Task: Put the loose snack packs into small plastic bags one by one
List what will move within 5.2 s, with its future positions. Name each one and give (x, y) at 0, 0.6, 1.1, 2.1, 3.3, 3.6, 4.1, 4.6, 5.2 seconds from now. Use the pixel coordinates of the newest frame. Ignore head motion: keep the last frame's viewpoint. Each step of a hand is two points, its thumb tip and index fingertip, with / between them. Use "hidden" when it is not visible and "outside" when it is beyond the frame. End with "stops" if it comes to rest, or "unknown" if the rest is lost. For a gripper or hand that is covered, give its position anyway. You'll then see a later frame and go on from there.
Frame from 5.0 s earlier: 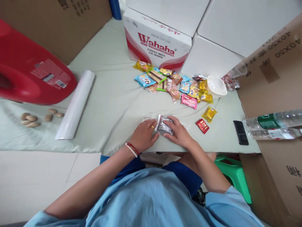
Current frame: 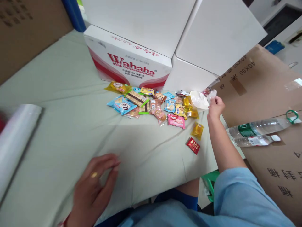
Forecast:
clear plastic film sheet: (212, 96) (140, 126) (144, 131) (140, 127) (142, 131) (144, 130) (144, 131) (149, 136) (145, 147)
left hand: (110, 176)/(113, 170) (141, 130)/(136, 133) (138, 127)/(137, 135) (128, 124)/(123, 127) (133, 128)/(130, 134) (134, 127)/(127, 127) (133, 128)/(131, 132) (120, 122)/(118, 128) (131, 136)/(138, 144)
right hand: (211, 96)/(209, 97) (143, 131)/(147, 122) (151, 126)/(152, 126) (156, 123)/(159, 124) (160, 121)/(156, 123) (154, 127)/(156, 129) (153, 129)/(156, 130) (172, 133)/(174, 135) (144, 136)/(142, 134)

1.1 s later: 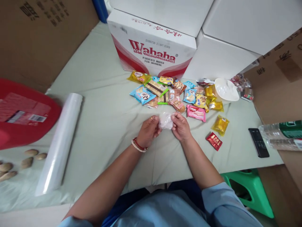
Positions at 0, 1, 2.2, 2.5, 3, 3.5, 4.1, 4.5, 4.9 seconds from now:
clear plastic film sheet: (165, 121) (161, 116) (163, 121) (165, 120) (165, 121) (170, 126) (167, 137) (166, 139) (165, 127)
left hand: (160, 116)/(158, 124) (151, 113)/(145, 115) (155, 116)/(152, 122) (156, 116)/(149, 116) (155, 117)/(153, 120) (144, 110)/(141, 116) (154, 124)/(160, 133) (167, 134)/(163, 120) (146, 122)/(143, 122)
right hand: (172, 116)/(172, 116) (177, 114)/(179, 115) (182, 112)/(176, 114) (175, 117)/(177, 119) (175, 120)/(177, 121) (194, 126)/(195, 128) (166, 125)/(163, 123) (170, 134)/(167, 133) (186, 143)/(182, 143)

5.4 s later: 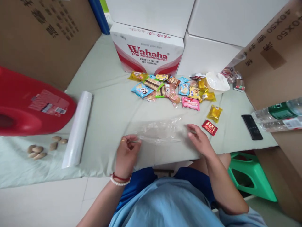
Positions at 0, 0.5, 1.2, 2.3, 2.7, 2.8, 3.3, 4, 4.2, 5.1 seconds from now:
clear plastic film sheet: (161, 131) (164, 131) (167, 118) (164, 129) (167, 132) (168, 132) (167, 132) (167, 129) (170, 133) (163, 135)
pink wafer pack: (191, 103) (191, 103) (191, 103) (191, 103) (191, 103) (191, 103) (191, 103) (191, 103) (190, 101) (180, 133)
left hand: (141, 140)/(135, 137) (160, 117)/(160, 119) (150, 111)/(150, 105) (155, 121)/(155, 111) (155, 121)/(155, 110) (157, 123)/(156, 111) (157, 132)/(154, 117) (154, 128)/(151, 116) (156, 136)/(152, 117) (149, 161)/(144, 143)
right hand: (186, 134)/(186, 126) (170, 120)/(169, 121) (183, 116)/(185, 120) (179, 140)/(174, 133) (188, 159)/(181, 158) (193, 160)/(186, 159) (173, 122)/(170, 114) (163, 139)/(158, 129) (191, 106)/(195, 96) (182, 142)/(180, 128)

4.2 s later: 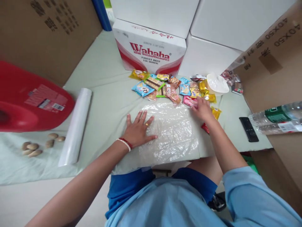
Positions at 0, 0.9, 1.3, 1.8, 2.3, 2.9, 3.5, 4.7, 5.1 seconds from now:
clear plastic film sheet: (170, 132) (163, 135) (165, 131) (166, 130) (168, 133) (167, 136) stops
pink wafer pack: (190, 102) (180, 133) (184, 109) (178, 143) (186, 140) (165, 129) stops
green-edged cracker packs: (154, 83) (154, 83) (154, 83) (154, 83) (154, 83) (154, 83) (154, 83) (151, 82) (168, 95)
left hand: (156, 135)/(152, 116) (149, 161)/(144, 142) (163, 138)/(161, 125) (153, 127)/(153, 117) (155, 137)/(151, 120) (156, 139)/(152, 122) (156, 139)/(153, 122) unknown
right hand: (191, 107)/(196, 97) (182, 142)/(180, 128) (184, 121)/(187, 105) (185, 150)/(185, 132) (192, 152)/(188, 133) (173, 109)/(170, 103) (162, 101)/(162, 89) (154, 89)/(156, 79) (169, 89)/(168, 92)

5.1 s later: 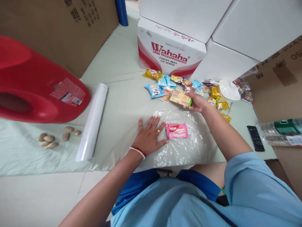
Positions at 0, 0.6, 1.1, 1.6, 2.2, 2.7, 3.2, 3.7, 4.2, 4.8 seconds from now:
pink wafer pack: (176, 131) (175, 131) (191, 124) (202, 123) (216, 121) stops
green-edged cracker packs: (181, 98) (182, 103) (182, 103) (180, 103) (177, 104) (177, 104) (181, 103) (179, 133) (178, 132) (183, 133)
left hand: (167, 140)/(165, 124) (166, 139)/(165, 123) (167, 140)/(165, 123) (167, 140)/(164, 123) (167, 140)/(164, 123) (167, 139)/(164, 123) (167, 139)/(165, 123) (167, 139)/(164, 123) (165, 139)/(163, 121) (158, 167)/(163, 163)
right hand: (183, 92)/(180, 95) (180, 140)/(175, 128) (193, 132)/(192, 119) unknown

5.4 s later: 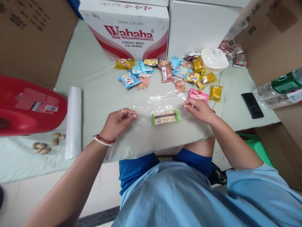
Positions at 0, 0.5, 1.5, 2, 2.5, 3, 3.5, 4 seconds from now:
clear plastic film sheet: (160, 111) (160, 110) (161, 116) (164, 117) (160, 118) (164, 117) (170, 113) (167, 115)
left hand: (138, 115)/(136, 116) (131, 112)/(137, 104) (151, 126)/(159, 122) (149, 115)/(152, 104) (131, 134)/(134, 136) (146, 120)/(142, 119) (159, 115)/(161, 118) (159, 118)/(152, 111)
right hand: (184, 106)/(184, 108) (171, 95)/(167, 89) (166, 122)/(157, 121) (167, 123)/(158, 123) (167, 123)/(156, 122) (164, 126)/(156, 122) (164, 129)/(160, 128) (178, 107)/(180, 108)

